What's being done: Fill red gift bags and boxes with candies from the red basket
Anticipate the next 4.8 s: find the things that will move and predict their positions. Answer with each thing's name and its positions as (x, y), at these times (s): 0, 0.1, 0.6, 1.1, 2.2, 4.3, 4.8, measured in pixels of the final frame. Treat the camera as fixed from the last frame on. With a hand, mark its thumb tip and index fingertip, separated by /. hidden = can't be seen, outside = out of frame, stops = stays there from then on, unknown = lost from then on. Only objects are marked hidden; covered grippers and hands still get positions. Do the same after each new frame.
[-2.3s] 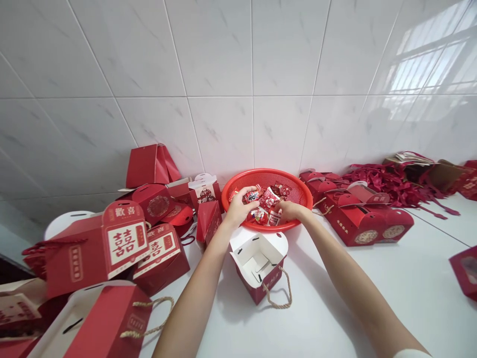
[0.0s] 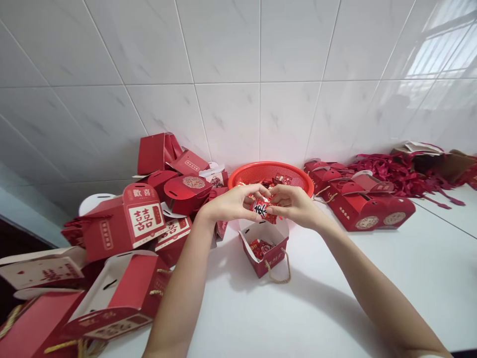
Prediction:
red gift box with twine handles: (264, 249) (264, 249) (264, 249) (280, 266) (284, 271) (387, 241) (387, 241)
handful of red and white wrapped candies: (261, 207) (261, 207) (262, 250) (262, 250) hidden hidden hidden
left hand: (263, 219)/(274, 199) (264, 217)/(273, 199) (249, 209)/(255, 205) (253, 240)/(256, 237) (278, 266)/(276, 246) unknown
right hand: (265, 210)/(265, 200) (265, 212)/(265, 200) (270, 229)/(259, 206) (276, 243)/(270, 220) (296, 274)/(294, 255) (277, 215)/(271, 207) (139, 202)/(100, 177)

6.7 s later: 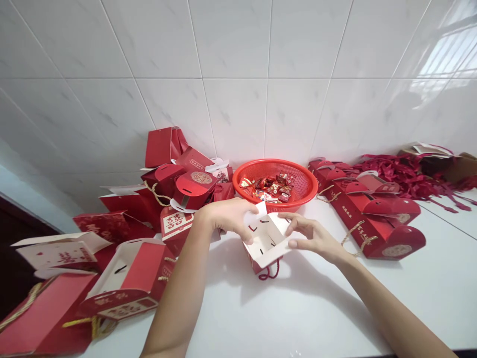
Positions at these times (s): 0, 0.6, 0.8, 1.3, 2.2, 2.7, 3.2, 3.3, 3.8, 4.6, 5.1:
bunch of red, orange and white candy packets: hidden hidden hidden hidden (275, 181) (277, 177) (282, 177) (282, 177) (283, 176) (288, 175) (290, 176)
left hand: (253, 244)/(259, 214) (250, 237)/(253, 215) (259, 234)/(257, 217) (272, 194)/(269, 197) (271, 202)/(264, 214) (276, 199)/(270, 198) (264, 192)/(268, 189) (263, 193)/(266, 191) (263, 191)/(264, 194) (263, 199)/(267, 196) (267, 196)/(273, 194)
right hand: (287, 245)/(288, 240) (289, 251)/(284, 231) (300, 246)/(293, 225) (274, 203)/(272, 198) (268, 189)/(276, 184) (268, 183)/(278, 180) (275, 182)/(283, 180) (275, 183)/(283, 180) (276, 180)/(285, 179) (279, 179)/(287, 177) (284, 176)/(289, 174)

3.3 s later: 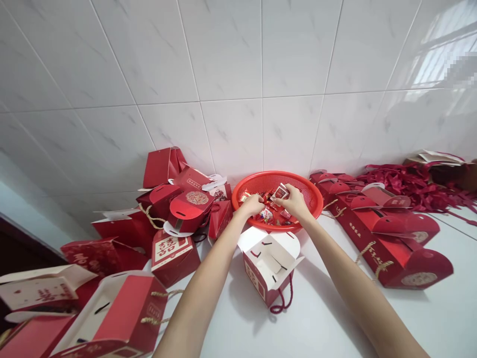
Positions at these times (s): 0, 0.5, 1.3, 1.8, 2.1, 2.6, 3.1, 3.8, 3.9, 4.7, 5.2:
bunch of red, orange and white candy packets: (281, 193) (282, 191) (287, 190) (289, 191) (288, 193) (288, 192) (289, 193) (288, 191) (292, 191) (276, 191) (272, 195)
left hand: (263, 209)/(266, 207) (262, 207)/(264, 210) (263, 216)/(267, 211) (267, 212)/(274, 209) (263, 223)/(271, 210) (269, 220)/(273, 214) (269, 192)/(271, 188) (271, 189)/(271, 189) (268, 187)/(269, 187) (272, 191)/(271, 184) (277, 198)/(275, 189)
right hand: (274, 199)/(283, 196) (275, 196)/(284, 195) (277, 195)/(287, 193) (283, 192)/(289, 189) (284, 192)/(289, 190) (284, 190)/(289, 190) (287, 190)/(292, 190) (287, 188)/(292, 188) (290, 189)/(296, 185) (277, 191)/(281, 184) (276, 193)/(282, 188)

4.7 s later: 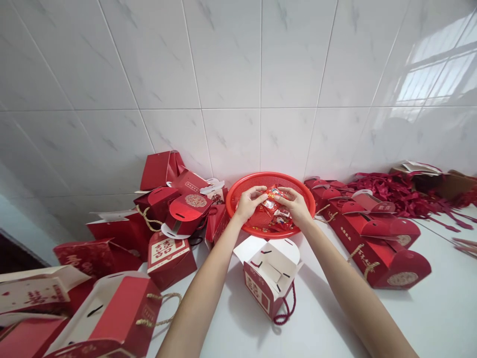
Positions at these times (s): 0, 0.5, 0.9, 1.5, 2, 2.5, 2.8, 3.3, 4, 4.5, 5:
red double-happiness gift box with red cord handles: (270, 276) (270, 276) (270, 276) (270, 276) (270, 276) (270, 276) (270, 276) (270, 276) (267, 267) stops
bunch of red, orange and white candy packets: (273, 196) (268, 200) (262, 198) (252, 194) (256, 203) (263, 203) (271, 203) (296, 203) (275, 225) (258, 267) (258, 267)
left hand: (269, 196)/(268, 190) (273, 203)/(272, 194) (264, 195)/(261, 189) (250, 188)/(246, 187) (252, 196)/(248, 193) (260, 196)/(257, 192) (270, 201)/(269, 196) (257, 268)/(258, 247) (253, 232)/(258, 231) (238, 247)/(251, 235) (241, 246)/(255, 234)
right hand: (274, 196)/(277, 190) (273, 198)/(278, 193) (274, 192)/(275, 196) (269, 220)/(269, 220) (266, 228)/(265, 229) (273, 201)/(275, 206) (275, 198)/(276, 197) (293, 200)/(295, 190) (270, 228)/(265, 220) (275, 221)/(270, 214) (276, 226)/(270, 216)

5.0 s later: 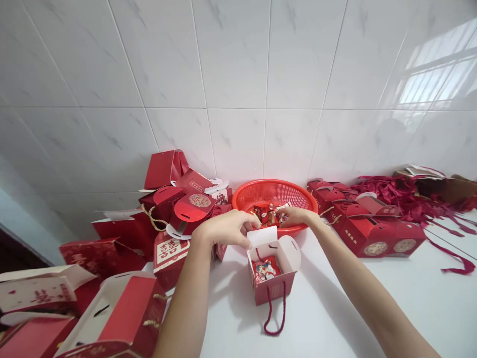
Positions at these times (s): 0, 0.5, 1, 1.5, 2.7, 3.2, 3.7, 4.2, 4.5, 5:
red double-happiness gift box with red cord handles: (273, 271) (272, 273) (272, 273) (272, 273) (273, 271) (273, 274) (271, 273) (265, 284) (274, 285) (381, 283)
left hand: (248, 248)/(261, 236) (262, 213)/(266, 212) (261, 218)/(267, 217) (261, 216)/(267, 216) (268, 234)/(268, 233) (256, 276)/(274, 255) (273, 267)/(268, 249) (264, 263)/(264, 252) (262, 263)/(272, 250) (278, 259)/(282, 242)
right hand: (281, 228)/(274, 217) (279, 230)/(280, 230) (280, 238)/(278, 236) (275, 224)/(276, 224) (289, 262)/(278, 230) (291, 253)/(284, 240) (281, 250)/(275, 241) (262, 281)/(267, 252) (271, 287)/(266, 261) (399, 284)/(374, 260)

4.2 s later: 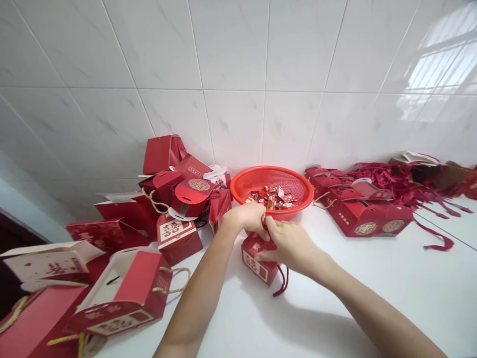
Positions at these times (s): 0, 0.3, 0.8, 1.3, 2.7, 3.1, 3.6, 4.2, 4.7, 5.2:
red double-happiness gift box with red cord handles: (261, 258) (269, 258) (366, 255) (384, 242) stops
red gift box with round gold emblem and red cords: (192, 196) (192, 196) (192, 196) (192, 196) (283, 233) (275, 252) (279, 266) (293, 259) (285, 262) (272, 260)
left hand: (261, 240)/(261, 230) (259, 239)/(268, 229) (274, 235)/(278, 221) (271, 225)/(274, 213) (272, 208)/(288, 196) (280, 225)/(298, 233) (278, 243)/(279, 248) (258, 239)/(267, 227) (289, 242)/(282, 247) (250, 240)/(249, 235)
right hand: (258, 255)/(264, 231) (267, 260)/(262, 238) (381, 255)/(361, 237) (402, 230)/(390, 216) (302, 225)/(295, 222) (298, 225)/(295, 218) (280, 252)/(273, 251) (299, 257)/(296, 243) (300, 242)/(296, 236) (293, 247)/(289, 247)

